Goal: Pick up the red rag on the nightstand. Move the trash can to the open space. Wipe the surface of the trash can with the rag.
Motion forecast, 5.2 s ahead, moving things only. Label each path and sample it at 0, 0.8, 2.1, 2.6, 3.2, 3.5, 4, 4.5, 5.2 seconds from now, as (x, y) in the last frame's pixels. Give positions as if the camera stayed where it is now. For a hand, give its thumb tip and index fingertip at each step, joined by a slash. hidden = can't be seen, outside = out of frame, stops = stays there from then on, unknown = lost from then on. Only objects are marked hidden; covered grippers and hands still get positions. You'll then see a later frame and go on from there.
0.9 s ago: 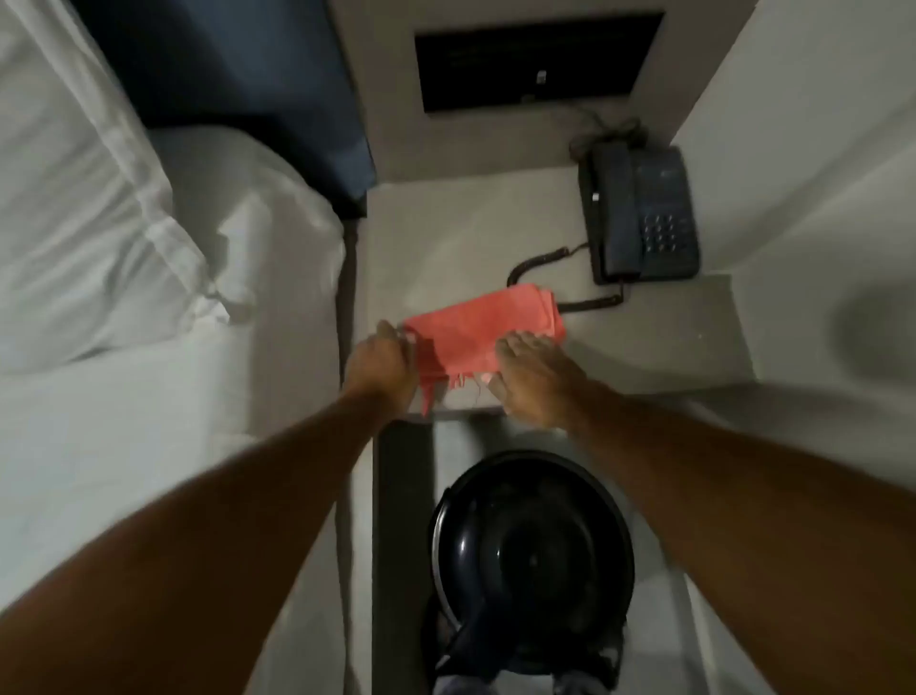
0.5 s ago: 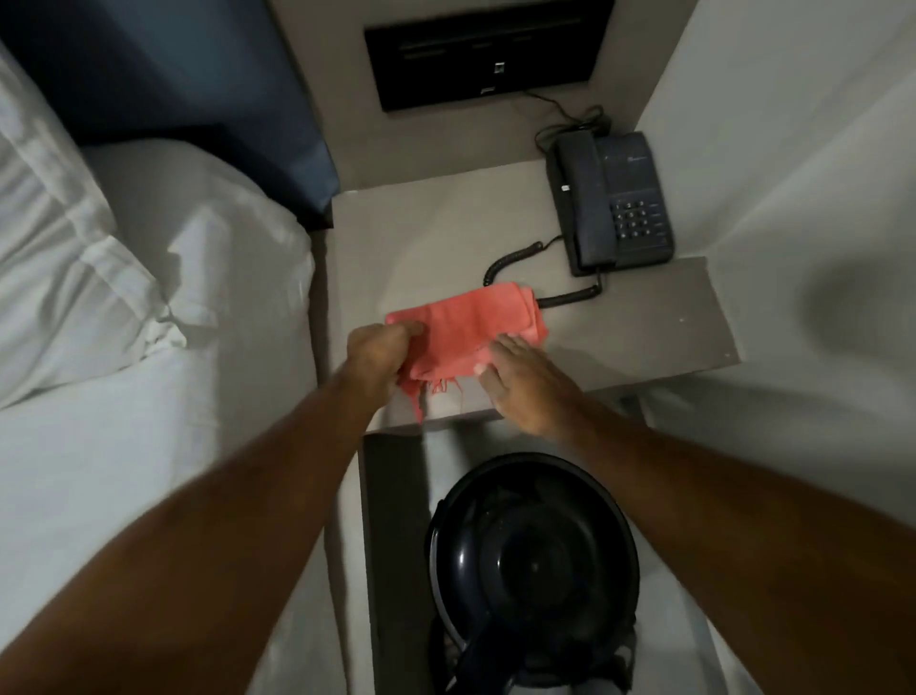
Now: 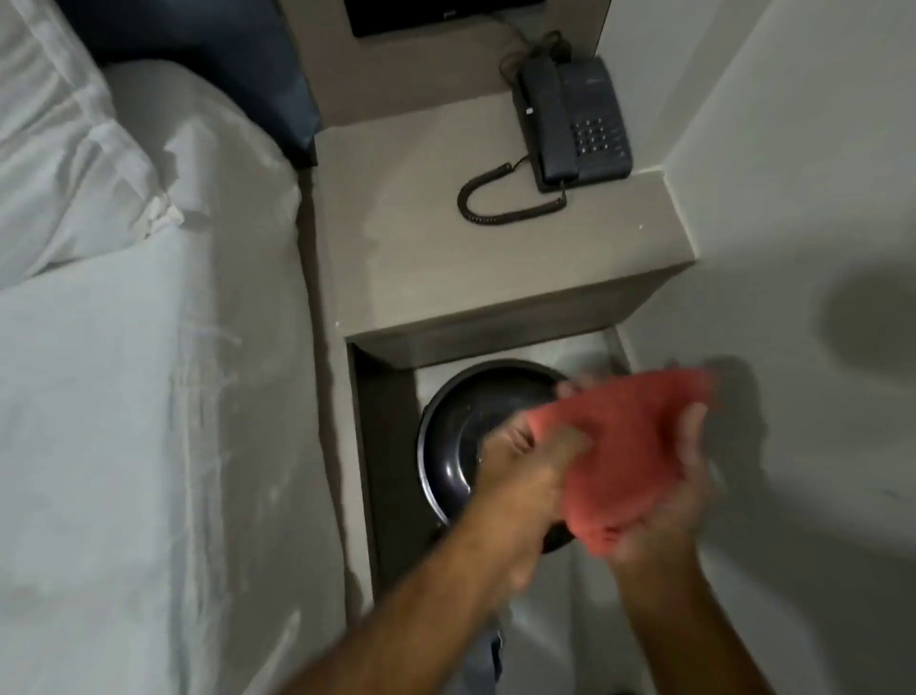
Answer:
red rag: (624, 451) (602, 527) (545, 514) (502, 528) (564, 437) (472, 548) (560, 439) (534, 543) (602, 493)
black pedal trash can: (490, 441) (509, 470) (473, 463) (480, 459) (488, 468) (484, 465) (486, 456) (495, 459) (514, 452)
left hand: (592, 442)/(609, 426) (542, 554)/(547, 474) (454, 481)/(481, 421) (453, 491)/(485, 429) (457, 490)/(492, 435) (458, 503)/(492, 437) (457, 500)/(485, 434) (462, 515)/(501, 463) (522, 547)/(514, 453)
right hand: (666, 402)/(596, 370) (609, 512)/(580, 510) (519, 506)/(548, 488) (485, 538)/(466, 531) (554, 444)/(545, 437) (460, 544)/(456, 521) (553, 438)/(538, 434) (514, 553)/(546, 555) (593, 497)/(589, 485)

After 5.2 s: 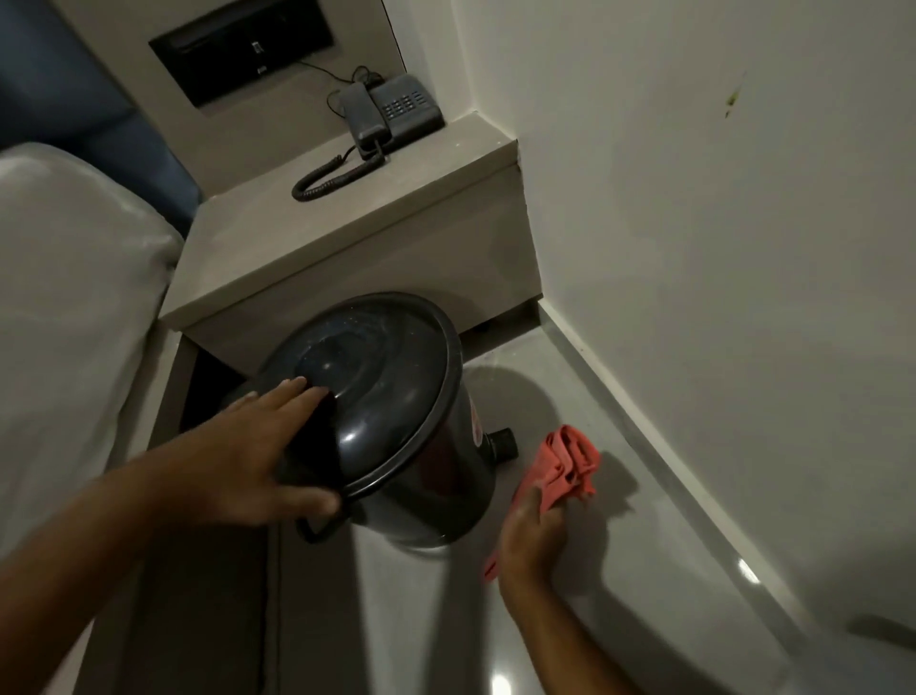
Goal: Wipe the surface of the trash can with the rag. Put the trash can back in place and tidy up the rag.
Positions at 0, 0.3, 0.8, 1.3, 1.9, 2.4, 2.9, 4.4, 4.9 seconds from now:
red rag: (554, 479) (545, 464) (536, 475) (471, 384) (426, 559) (390, 486) (453, 396) hidden outside
black pedal trash can: (384, 418) (376, 413) (370, 433) (380, 452) (385, 447) (390, 439) (388, 448) (430, 479) (460, 516)
left hand: (335, 496)/(324, 370) (392, 484)/(368, 349) (399, 511)/(363, 372) (284, 448)/(293, 348) (294, 444)/(300, 344) (303, 441)/(302, 339) (304, 446)/(304, 338) (389, 528)/(366, 437) outside
right hand: (536, 484)/(537, 477) (538, 470)/(535, 462) (522, 481)/(521, 471) (463, 386)/(452, 408) (399, 588)/(393, 531) (322, 517)/(354, 449) (414, 380)/(417, 368) unknown

